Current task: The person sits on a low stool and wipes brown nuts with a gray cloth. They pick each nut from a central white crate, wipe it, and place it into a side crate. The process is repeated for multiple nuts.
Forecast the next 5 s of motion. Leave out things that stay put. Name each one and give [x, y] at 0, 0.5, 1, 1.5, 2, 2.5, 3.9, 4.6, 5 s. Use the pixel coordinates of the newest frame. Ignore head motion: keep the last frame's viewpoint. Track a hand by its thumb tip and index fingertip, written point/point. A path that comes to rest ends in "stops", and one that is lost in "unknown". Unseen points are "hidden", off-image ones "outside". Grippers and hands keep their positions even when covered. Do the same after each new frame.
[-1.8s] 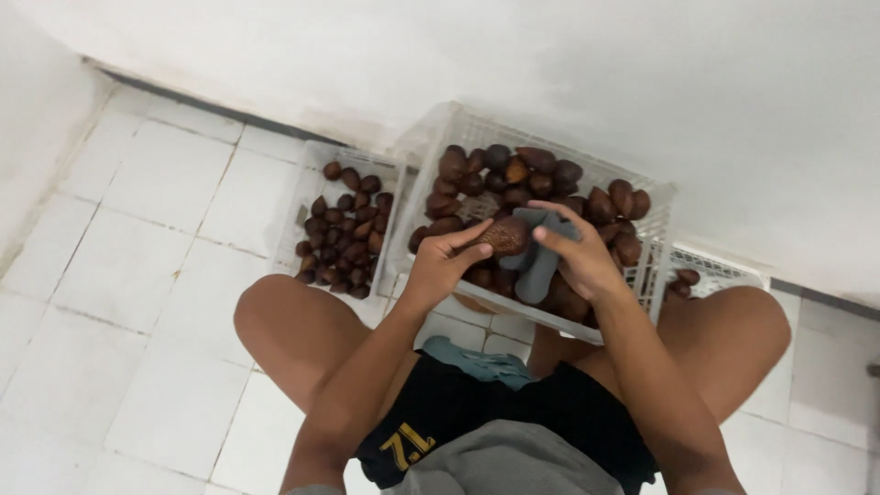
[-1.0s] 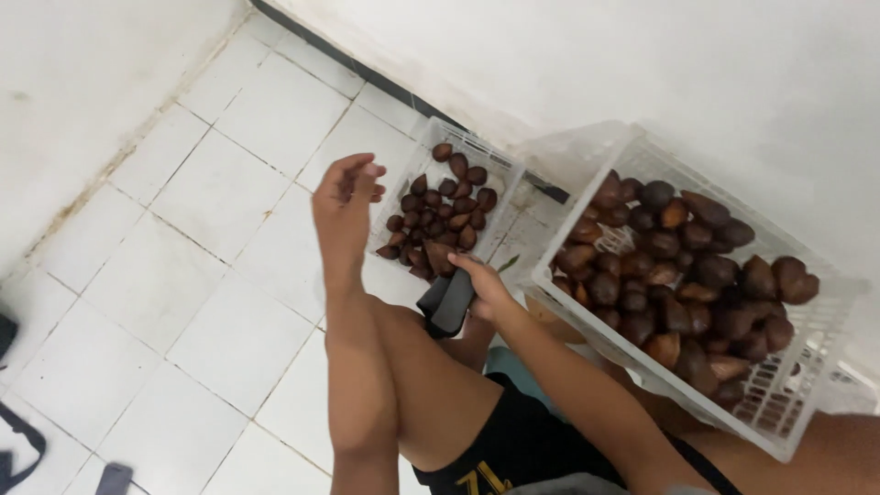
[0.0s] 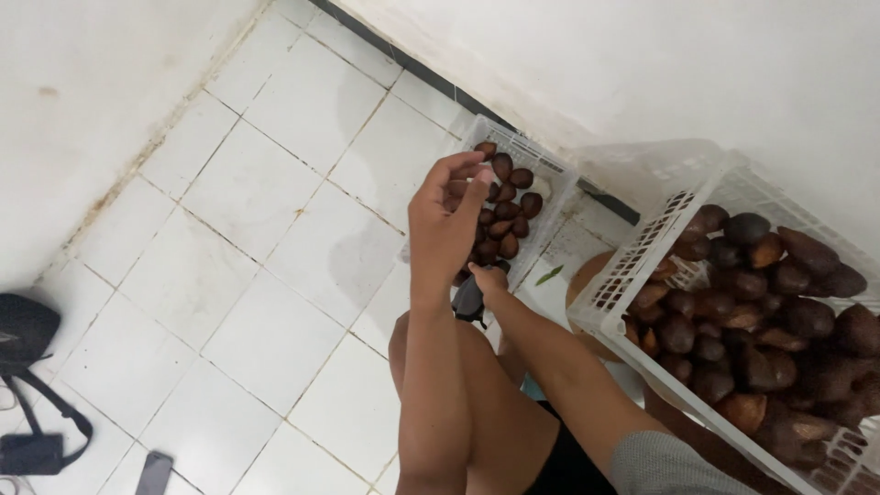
gray cloth: [469, 298] [494, 250] [616, 243] [770, 378] outside outside [858, 357] outside [857, 372]
brown pointed nut: hidden hidden hidden hidden hidden [737, 360] [830, 383] [826, 387] [831, 404]
left hand: [485, 172]/[482, 155] [518, 200]/[491, 175] [601, 226]/[598, 198] [759, 377]/[782, 349] [828, 362]/[831, 351] [755, 377]/[738, 353] [846, 393]/[837, 372] [830, 399]/[827, 357] [846, 430]/[827, 391]
right hand: [466, 261]/[493, 269] [505, 218]/[505, 216] [629, 271]/[738, 229] [764, 404]/[781, 357] outside outside [878, 363]/[852, 366] outside outside/[857, 393]

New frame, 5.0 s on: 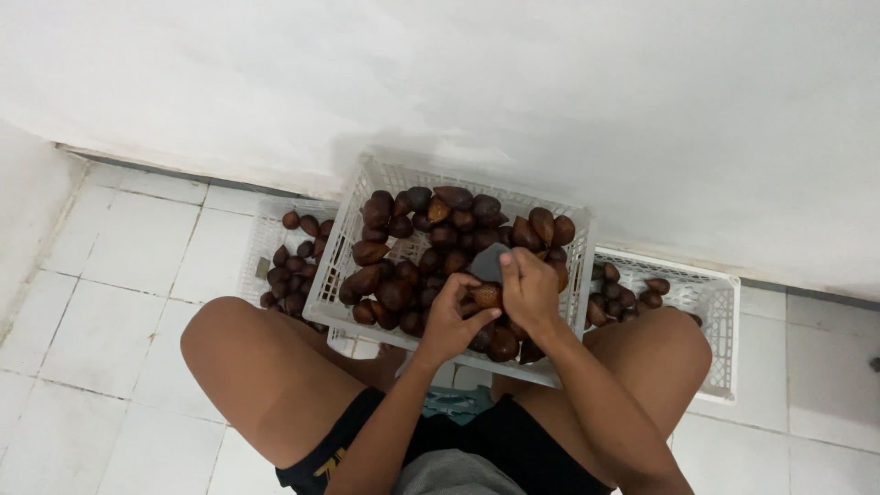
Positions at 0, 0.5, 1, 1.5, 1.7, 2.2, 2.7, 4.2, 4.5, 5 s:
gray cloth: [490, 263] [466, 270] [494, 254] [464, 276] [474, 266] [512, 261] [476, 268] [466, 282] [498, 273] [467, 279]
brown pointed nut: [484, 294] [460, 292] [485, 298] [455, 297] [473, 295] [478, 290] [479, 302] [451, 299] [480, 295] [460, 300]
left hand: [498, 308]/[481, 286] [487, 288]/[473, 272] [489, 306]/[474, 288] [473, 291]/[467, 271] [482, 302]/[472, 289] [480, 297]/[468, 284] [493, 310]/[474, 295] [469, 301]/[468, 280] [487, 305]/[470, 287] [477, 297]/[462, 289]
right hand: [507, 250]/[508, 278] [475, 283]/[477, 259] [510, 241]/[515, 269] [459, 292]/[460, 266] [486, 260]/[481, 277] [525, 270]/[524, 240] [497, 247]/[497, 288] [449, 303]/[454, 259] [504, 240]/[497, 256] [458, 287]/[458, 258]

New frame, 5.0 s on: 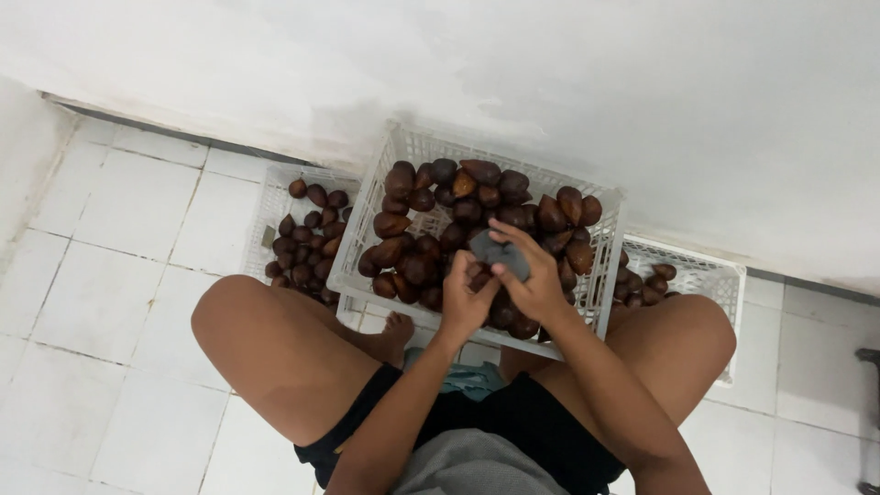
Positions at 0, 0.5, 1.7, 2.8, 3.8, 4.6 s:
gray cloth: [499, 254] [531, 245] [451, 284] [456, 272] [498, 261] [489, 263]
brown pointed nut: [481, 276] [477, 257] hidden hidden hidden hidden
left hand: [499, 274]/[484, 266] [468, 258]/[474, 241] [453, 243]/[486, 249] [444, 248]/[445, 270] [476, 250]/[477, 228] [484, 264]/[485, 254]
right hand: [491, 262]/[490, 233] [541, 263]/[538, 213] [476, 340]/[449, 271] [454, 288]/[457, 245] [488, 295]/[500, 235] [491, 298]/[494, 233]

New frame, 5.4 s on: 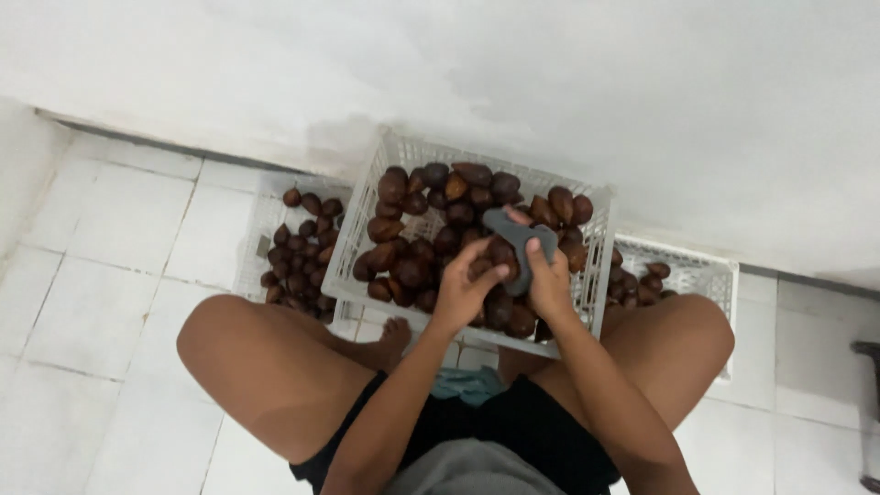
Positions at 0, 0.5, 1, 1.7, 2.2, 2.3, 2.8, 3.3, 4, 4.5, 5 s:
gray cloth: [521, 245] [493, 258] [553, 253] [504, 268] [517, 277] [517, 267] [499, 253] [500, 243] [401, 220] [290, 199] [271, 189]
brown pointed nut: [499, 257] [497, 257] [494, 257] [494, 261] [494, 264] [492, 256] [462, 247] [457, 256] [385, 227] [276, 208] [223, 237]
left hand: [510, 266]/[501, 237] [496, 268]/[496, 244] [486, 263]/[494, 243] [494, 274]/[492, 254] [490, 269]/[485, 243] [487, 264]/[468, 236] [466, 252]/[458, 221] [448, 250]/[455, 232] [388, 223]/[384, 201] [273, 212]/[266, 183] [181, 216]/[225, 213]
right hand: [535, 230]/[514, 239] [486, 291]/[501, 231] [567, 287]/[567, 227] [505, 304]/[511, 247] [526, 238]/[505, 245] [524, 237]/[511, 240] [499, 240]/[493, 250] [513, 229]/[511, 231] [389, 223]/[391, 212] [285, 200]/[283, 170] [270, 167]/[275, 166]

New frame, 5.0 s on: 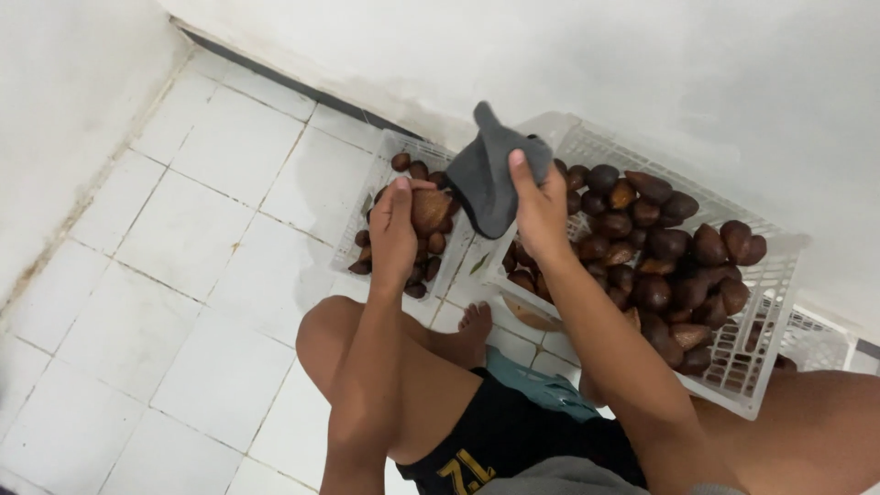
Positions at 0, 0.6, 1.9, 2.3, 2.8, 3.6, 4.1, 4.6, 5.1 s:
gray cloth: [492, 170] [461, 205] [471, 268] [535, 301] [546, 301] [394, 257] [422, 229] [416, 191] [549, 235]
brown pointed nut: [429, 209] [445, 239] [438, 249] [505, 269] [518, 264] hidden hidden hidden hidden
left hand: [399, 179]/[434, 184] [414, 189]/[448, 201] [371, 193]/[411, 203] [371, 211]/[403, 219] [402, 203]/[424, 209] [331, 118]/[339, 117] [349, 115]/[355, 110] [404, 148]/[378, 133] [532, 226]/[508, 189]
right hand: [510, 148]/[497, 146] [470, 194]/[466, 196] [441, 262]/[451, 214] [507, 283]/[522, 237] [517, 272]/[533, 233] [395, 224]/[420, 250] [395, 209]/[406, 226] [416, 167]/[408, 168] [567, 238]/[603, 190]

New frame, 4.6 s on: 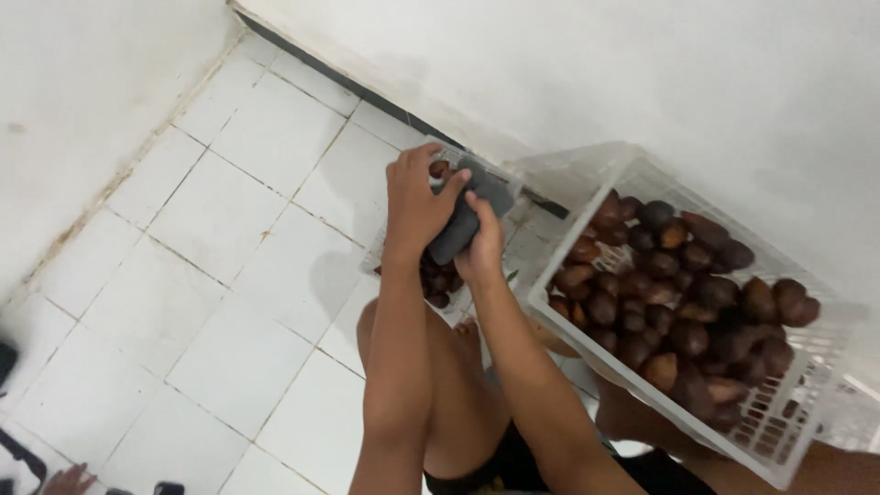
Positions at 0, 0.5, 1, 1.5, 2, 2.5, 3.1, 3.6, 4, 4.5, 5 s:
gray cloth: [469, 210] [606, 274] [725, 350] outside [872, 331] [871, 325] [869, 318] [811, 327] [780, 332] [768, 329] [756, 328]
large brown oval nut: [608, 210] [608, 210] [608, 210] [608, 210] [608, 210] [608, 210] [626, 210] [702, 291] [730, 315] [750, 329] [749, 348]
left hand: [469, 171]/[441, 151] [590, 263]/[565, 219] [697, 352]/[692, 328] [638, 301]/[634, 285] [630, 310]/[616, 280] [653, 282]/[639, 257] [642, 230]/[637, 208] [715, 297]/[711, 267] [737, 333]/[744, 293] [757, 350]/[755, 306] [759, 364]/[764, 333]
right hand: [470, 185]/[458, 184] [629, 282]/[669, 235] [734, 357]/[745, 327] outside [875, 334]/outside [879, 330]/outside outside [827, 327]/[844, 310] [790, 330]/[807, 315] [797, 333]/[790, 309] [789, 332]/[764, 302]

